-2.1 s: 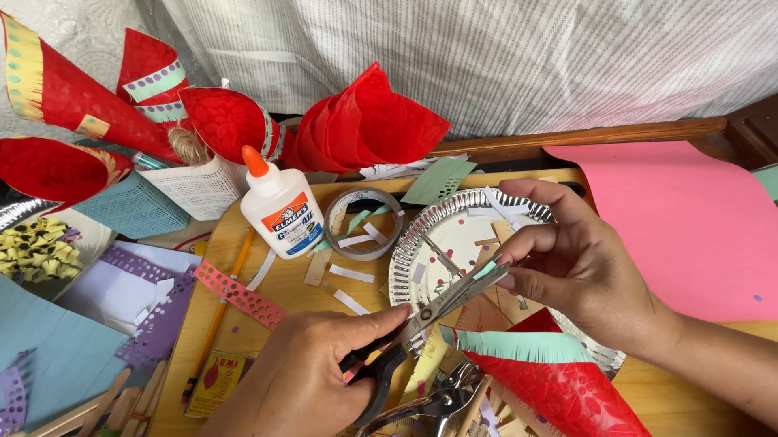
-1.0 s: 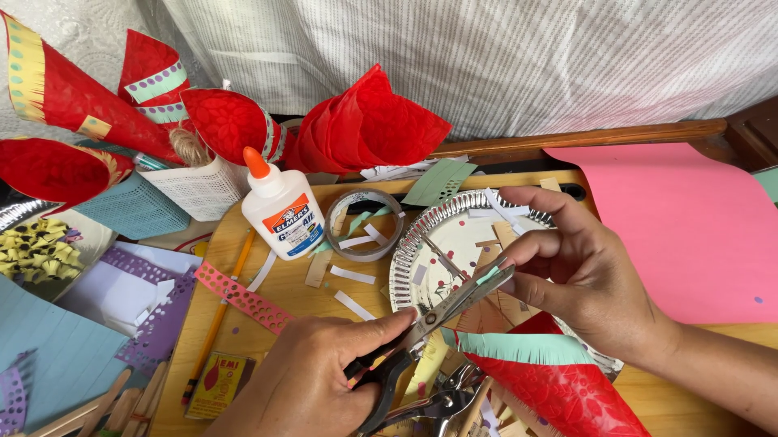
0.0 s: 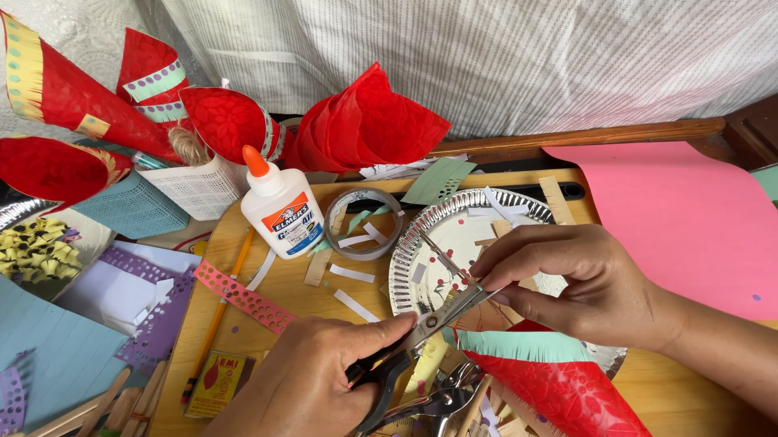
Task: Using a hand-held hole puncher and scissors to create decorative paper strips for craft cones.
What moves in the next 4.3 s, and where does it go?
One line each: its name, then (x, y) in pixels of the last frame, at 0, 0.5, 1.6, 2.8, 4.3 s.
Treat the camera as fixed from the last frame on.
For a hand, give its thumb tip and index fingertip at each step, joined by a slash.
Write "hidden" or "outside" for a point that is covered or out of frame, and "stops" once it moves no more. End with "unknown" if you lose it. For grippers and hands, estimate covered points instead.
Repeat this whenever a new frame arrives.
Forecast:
black-handled scissors: (422, 329) (423, 329) (427, 335) (437, 340) (453, 180)
left hand: (379, 377)/(415, 319) (364, 377)/(414, 316) (393, 378)/(421, 316) (374, 388)/(422, 311) (466, 219)/(468, 179)
right hand: (497, 296)/(486, 289) (498, 299)/(485, 288) (525, 293)/(485, 294) (514, 296)/(498, 289) (488, 231)/(478, 221)

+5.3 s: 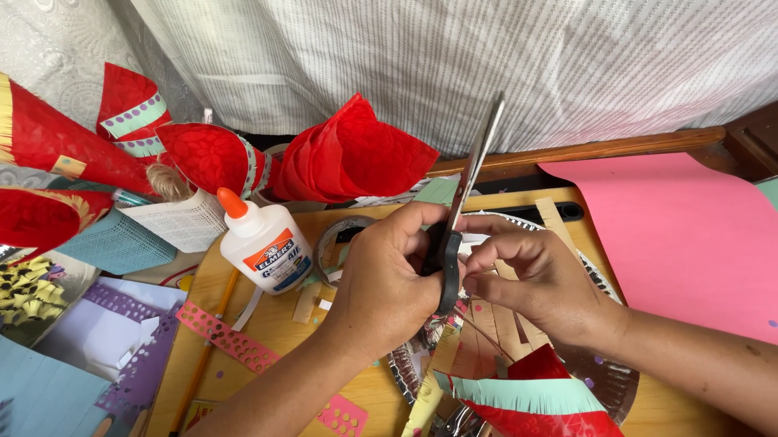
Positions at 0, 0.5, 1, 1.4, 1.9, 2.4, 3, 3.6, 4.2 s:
black-handled scissors: (452, 225) (491, 236) (493, 238) (494, 240) (487, 239) stops
left hand: (457, 269)/(466, 226) (474, 296)/(494, 209) (475, 301)/(494, 216) (473, 291)/(494, 221) (470, 297)/(488, 214) (474, 288)/(491, 217) (473, 290)/(484, 221) (480, 291)/(486, 223) (473, 290)/(482, 223)
right hand: (470, 287)/(467, 280) (550, 202)/(542, 190) (546, 206)/(545, 200) (547, 207)/(547, 198) (541, 202)/(537, 201) (536, 205)/(538, 198) (547, 193)/(551, 192) (548, 198)/(555, 194) (543, 196)/(540, 190)

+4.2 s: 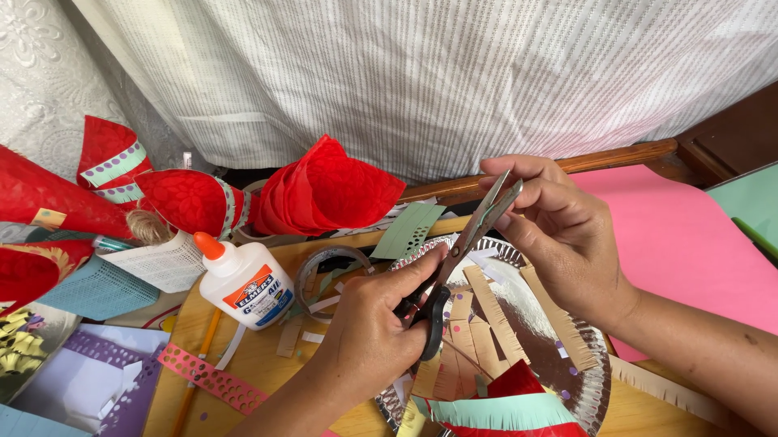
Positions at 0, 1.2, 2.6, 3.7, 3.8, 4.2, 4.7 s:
small mint-green paper piece: (496, 204) (490, 210) (490, 211) (486, 212) (486, 212) (482, 210) (476, 204)
left hand: (444, 311)/(449, 246) (434, 318)/(450, 243) (439, 313)/(448, 249) (439, 311)/(448, 244) (437, 311)/(446, 242) (433, 311)/(443, 242) (423, 308)/(435, 237)
right hand: (499, 219)/(494, 214) (510, 214)/(497, 207) (497, 217)/(494, 219) (500, 215)/(491, 215) (500, 213)/(495, 215) (496, 212)/(489, 216) (491, 236)/(461, 218)

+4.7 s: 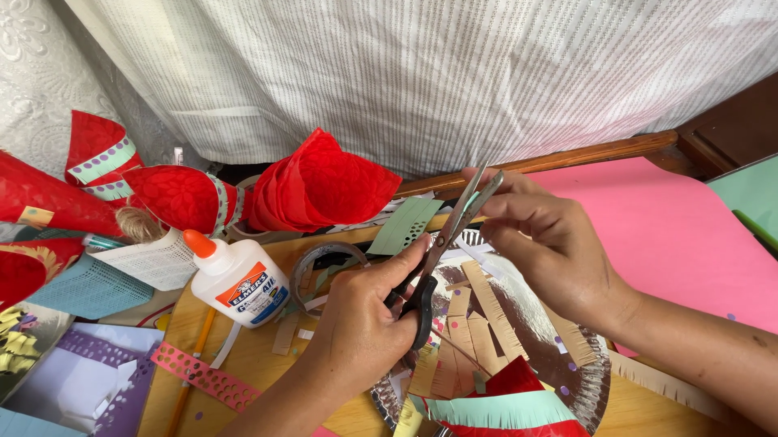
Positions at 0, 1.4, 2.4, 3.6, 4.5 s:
black-handled scissors: (435, 251) (436, 250) (435, 249) (406, 280) (406, 299)
small mint-green paper piece: (473, 199) (471, 198) (473, 198) (467, 208) (442, 283)
left hand: (419, 305)/(432, 234) (418, 305)/(432, 236) (419, 304)/(431, 233) (368, 316)/(381, 278) (446, 293)/(441, 286)
right hand: (488, 232)/(457, 213) (477, 245)/(444, 219) (470, 244)/(450, 225) (478, 206)/(469, 205) (453, 285)/(440, 277)

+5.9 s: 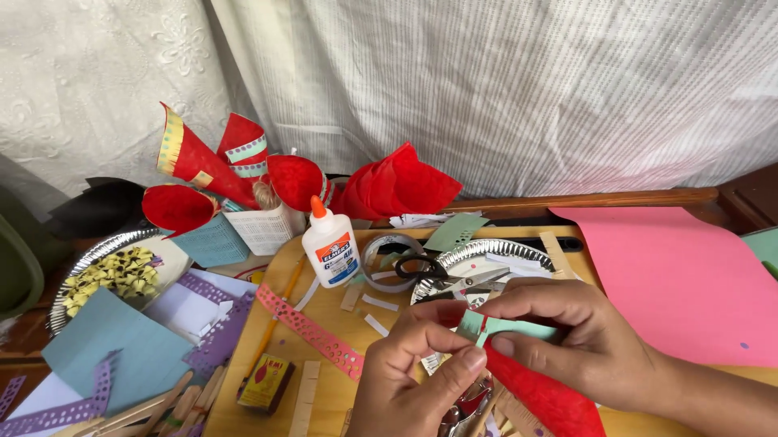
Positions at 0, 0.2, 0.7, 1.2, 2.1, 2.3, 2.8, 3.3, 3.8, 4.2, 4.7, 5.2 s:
red paper cone with mint-green fringe: (541, 386) (537, 390) (523, 390) (529, 382) (516, 386) (515, 387) (517, 388) (514, 385) (512, 382) (513, 383) (514, 383) (519, 386)
right hand: (497, 342)/(473, 320) (492, 344)/(468, 325) (487, 345)/(464, 323) (498, 327)/(476, 323) (488, 344)/(502, 327) (488, 346)/(491, 317) (493, 337)/(487, 293) (487, 345)/(495, 297) (487, 345)/(491, 316) (490, 347)/(496, 311) (488, 346)/(499, 302) (489, 339)/(493, 291)

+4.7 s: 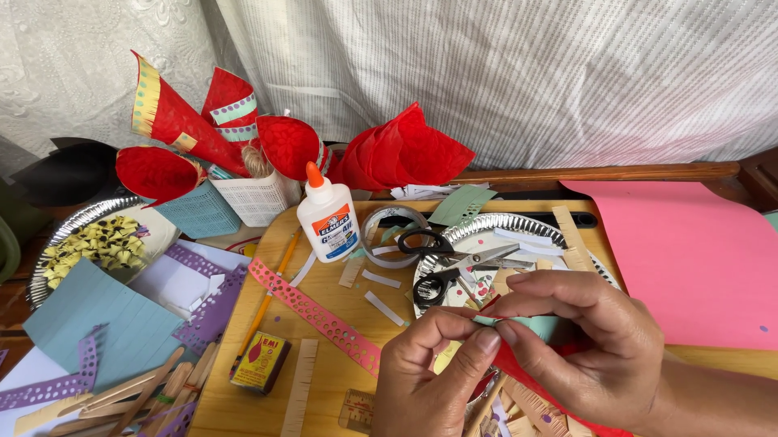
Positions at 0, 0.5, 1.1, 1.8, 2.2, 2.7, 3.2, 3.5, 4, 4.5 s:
red paper cone with mint-green fringe: (534, 373) (539, 376) (552, 386) (551, 392) (549, 385) (549, 392) (550, 391) (550, 391) (557, 367) (567, 292)
left hand: (493, 332)/(493, 340) (494, 336)/(491, 339) (477, 314)/(475, 323) (478, 318)/(476, 331) (473, 315)/(474, 325) (483, 332)/(476, 344) (480, 332)/(475, 343) (479, 332)/(475, 341) (484, 298)/(486, 308) (507, 223)/(507, 238)
right hand: (506, 332)/(521, 285) (508, 325)/(515, 273) (494, 314)/(473, 269) (487, 322)/(483, 253) (500, 316)/(474, 227) (492, 320)/(488, 247) (489, 333)/(466, 245) (496, 349)/(472, 239) (520, 338)/(479, 222) (627, 308)/(572, 234)

